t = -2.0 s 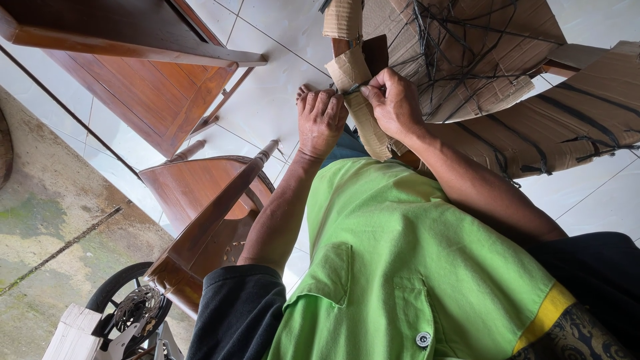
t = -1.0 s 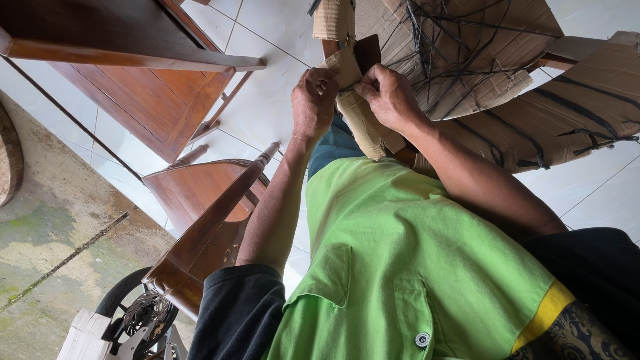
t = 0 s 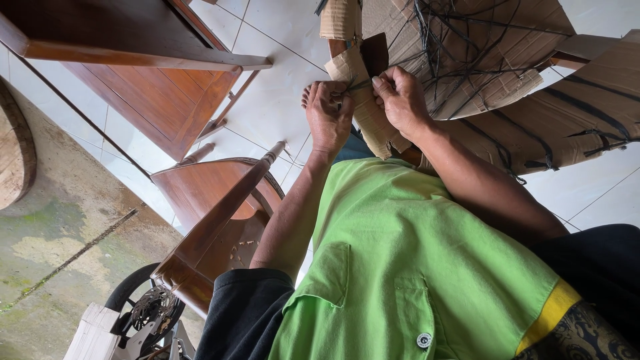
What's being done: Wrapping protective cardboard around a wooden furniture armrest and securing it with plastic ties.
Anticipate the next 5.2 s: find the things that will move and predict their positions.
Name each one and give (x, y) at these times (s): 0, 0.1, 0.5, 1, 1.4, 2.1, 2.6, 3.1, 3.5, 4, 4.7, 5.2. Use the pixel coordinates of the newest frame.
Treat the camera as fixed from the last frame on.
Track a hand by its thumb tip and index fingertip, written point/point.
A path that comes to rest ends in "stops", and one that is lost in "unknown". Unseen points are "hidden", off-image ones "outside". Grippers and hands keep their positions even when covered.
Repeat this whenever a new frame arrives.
black plastic tie: hidden hidden hidden hidden (442, 56) outside (520, 46) (525, 65) (397, 91) (383, 80) (382, 70) (380, 74)
left hand: (346, 98)/(346, 91) (351, 94)/(346, 91) (357, 46)/(321, 30) (345, 38)/(325, 34) (348, 35)/(330, 29) (347, 38)/(330, 36) (345, 35)/(316, 15) (321, 117)/(320, 124) (336, 129)/(341, 136) (342, 119)/(349, 125) (316, 123)/(325, 129) (308, 115)/(317, 120)
right hand: (374, 79)/(376, 87) (375, 78)/(378, 86) (388, 105)/(381, 103) (447, 58)/(444, 67) (439, 61)/(440, 65) outside (579, 15)/(558, 20) (575, 44)/(574, 43) (401, 88)/(405, 93) (386, 94)/(386, 94) stops

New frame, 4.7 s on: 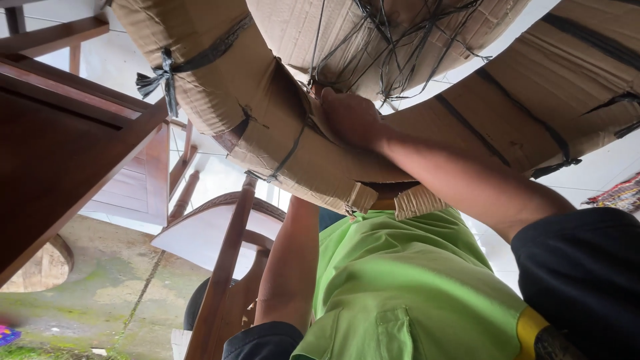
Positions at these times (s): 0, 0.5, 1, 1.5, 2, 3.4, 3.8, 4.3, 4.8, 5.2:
black plastic tie: (312, 82) (313, 82) (294, 70) (258, 108) (209, 160) (226, 156) (226, 145) (214, 161) (232, 156) (232, 159)
short corrugated cardboard piece: (310, 163) (310, 163) (310, 163) (310, 163) (290, 178) (286, 231) (280, 228) stops
left hand: (264, 172)/(279, 167) (250, 170)/(265, 164) (244, 137)/(260, 132) (225, 125)/(242, 116) (189, 163)/(212, 148) (250, 157)/(251, 153) (226, 140)/(237, 140) (207, 183)/(192, 167) (234, 168)/(229, 169) (219, 174)/(217, 175)
right hand: (329, 107)/(332, 107) (330, 106)/(330, 106) (299, 74)/(298, 85) (318, 73)/(328, 79) (277, 146)/(268, 146) (223, 173)/(235, 169) (234, 174)/(226, 171) (248, 167)/(250, 165) (236, 160)/(234, 163) (255, 149)/(247, 154)

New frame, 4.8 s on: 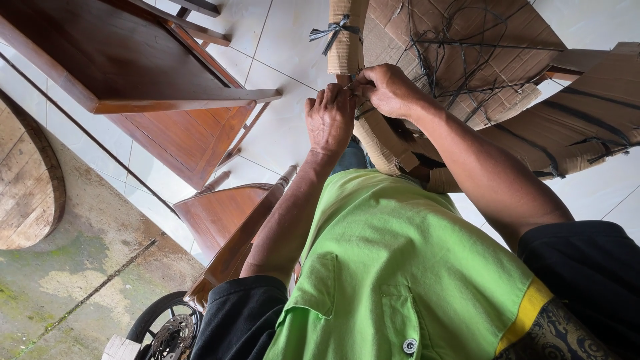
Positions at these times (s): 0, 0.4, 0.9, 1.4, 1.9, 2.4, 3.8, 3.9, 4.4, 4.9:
left hand: (352, 95)/(346, 97) (336, 99)/(332, 103) (347, 91)/(353, 91) (352, 95)/(355, 87) (349, 90)/(350, 85) (349, 95)/(344, 104) (344, 90)/(352, 83) (342, 90)/(351, 83) (345, 95)/(346, 85) (353, 96)/(344, 91)
right hand: (355, 91)/(351, 94) (365, 92)/(364, 89) (372, 92)/(373, 95) (362, 92)/(361, 96) (362, 83)/(368, 88) (352, 86)/(358, 88) (360, 82)/(359, 81) (356, 84)/(351, 82) stops

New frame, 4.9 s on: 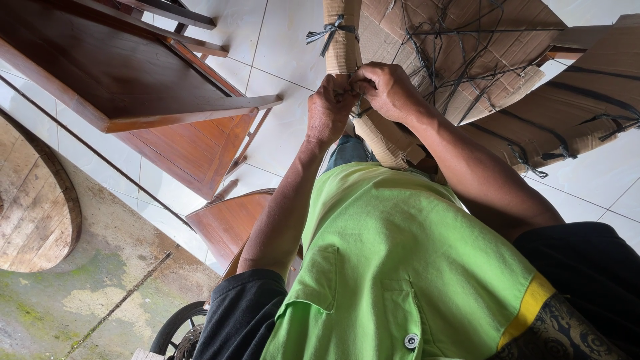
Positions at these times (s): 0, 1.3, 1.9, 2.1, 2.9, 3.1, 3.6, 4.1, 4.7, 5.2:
left hand: (356, 95)/(347, 91) (348, 98)/(346, 88) (354, 93)/(337, 68) (351, 93)/(333, 68) (349, 94)/(331, 62) (349, 95)/(332, 62) (348, 91)/(335, 62) (352, 92)/(343, 70) (350, 97)/(349, 92) (353, 100)/(352, 96)
right hand: (355, 86)/(352, 86) (363, 93)/(351, 85) (362, 88)/(357, 86) (361, 86)/(359, 86) (361, 91)/(357, 88) (362, 93)/(355, 88) (361, 94)/(354, 86) (372, 81)/(358, 85) (365, 85)/(356, 90) (377, 94)/(364, 90)

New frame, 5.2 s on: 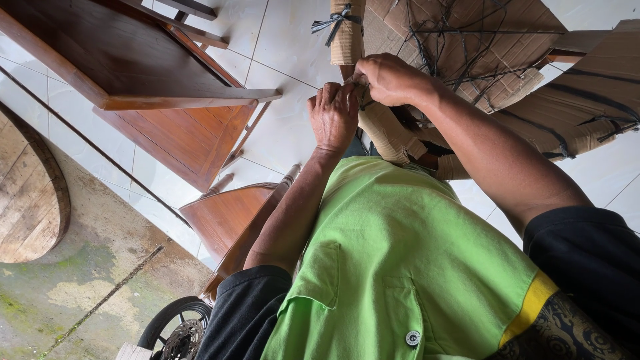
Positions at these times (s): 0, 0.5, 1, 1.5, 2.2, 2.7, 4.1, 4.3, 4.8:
left hand: (352, 92)/(351, 88) (356, 91)/(351, 88) (351, 86)/(351, 82) (352, 85)/(353, 79) (354, 84)/(353, 80) (359, 87)/(356, 81) (342, 86)/(342, 88) (351, 82)/(352, 79) (357, 82)/(361, 77)
right hand: (377, 87)/(363, 82) (373, 83)/(358, 85) (376, 82)/(365, 82) (376, 81)/(364, 81) (377, 81)/(367, 80) (365, 78)/(361, 79) (374, 69)/(383, 80) (370, 69)/(381, 80) (359, 74)/(366, 78)

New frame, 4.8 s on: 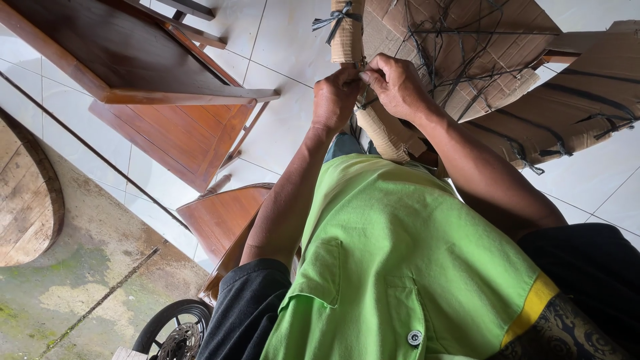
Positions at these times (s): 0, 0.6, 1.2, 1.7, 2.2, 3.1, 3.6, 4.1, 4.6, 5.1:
left hand: (360, 81)/(364, 76) (354, 81)/(359, 77) (353, 79)/(352, 78) (355, 85)/(342, 66) (354, 85)/(348, 67) (356, 89)/(353, 91) (352, 87)/(351, 87) (355, 92)/(354, 89) (353, 89)/(353, 92) (352, 95)/(350, 96)
right hand: (362, 73)/(368, 78) (360, 81)/(360, 85) (367, 83)/(363, 77) (368, 88)/(359, 81) (373, 79)/(359, 80) (377, 86)/(363, 81) (358, 78)/(358, 85) stops

